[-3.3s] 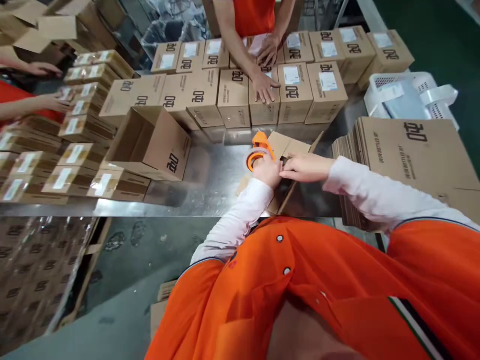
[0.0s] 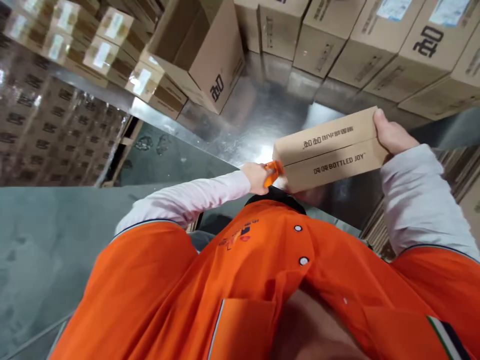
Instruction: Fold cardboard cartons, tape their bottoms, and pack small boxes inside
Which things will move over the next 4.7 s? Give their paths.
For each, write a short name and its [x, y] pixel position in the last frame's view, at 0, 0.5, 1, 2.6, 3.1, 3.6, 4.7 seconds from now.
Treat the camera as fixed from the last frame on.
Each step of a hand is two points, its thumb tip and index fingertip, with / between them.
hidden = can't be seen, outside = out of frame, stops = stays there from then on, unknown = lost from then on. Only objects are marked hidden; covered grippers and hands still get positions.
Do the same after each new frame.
orange tape dispenser: [271, 173] [248, 178] [226, 182] hidden hidden [313, 127] hidden
brown cardboard carton: [329, 150] [294, 116] [243, 64] [233, 70] stops
brown cardboard carton: hidden hidden hidden [378, 175] [332, 163] [353, 177] [338, 176]

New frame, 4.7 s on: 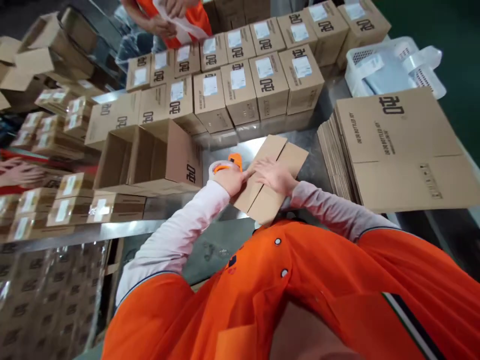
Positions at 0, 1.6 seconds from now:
brown cardboard carton: [271, 178] [255, 190]
right hand: [251, 183]/[248, 171] [238, 220]/[229, 194]

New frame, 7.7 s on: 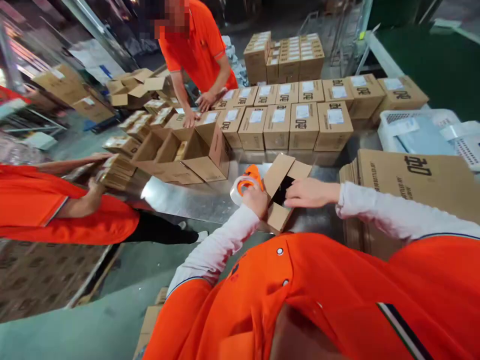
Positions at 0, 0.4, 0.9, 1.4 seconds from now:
orange tape dispenser: [248, 184] [242, 182] [239, 183] [281, 147]
left hand: [265, 195]/[261, 194] [257, 195]/[257, 192] [245, 197]/[245, 192] [280, 160]/[288, 156]
right hand: [280, 205]/[284, 199] [263, 204]/[258, 189] [261, 211]/[263, 186] [258, 230]/[252, 197]

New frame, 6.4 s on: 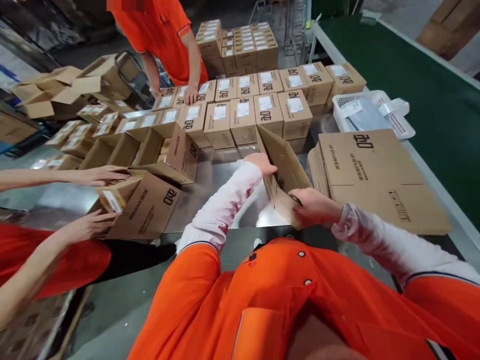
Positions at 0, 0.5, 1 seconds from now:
orange tape dispenser: hidden [204, 175] [224, 181]
brown cardboard carton: [285, 176] [250, 185] [256, 183]
left hand: [276, 169]/[264, 168] [216, 187]/[218, 185] [237, 193]/[235, 192]
right hand: [291, 208]/[286, 202] [229, 197]/[240, 193] [241, 195]/[261, 192]

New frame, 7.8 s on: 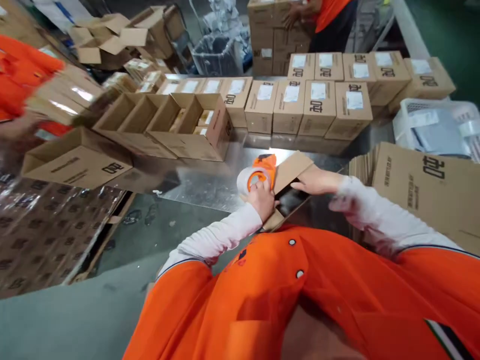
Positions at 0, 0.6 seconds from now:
orange tape dispenser: [258, 176] [245, 172]
left hand: [272, 194]/[267, 189] [255, 193]/[258, 186]

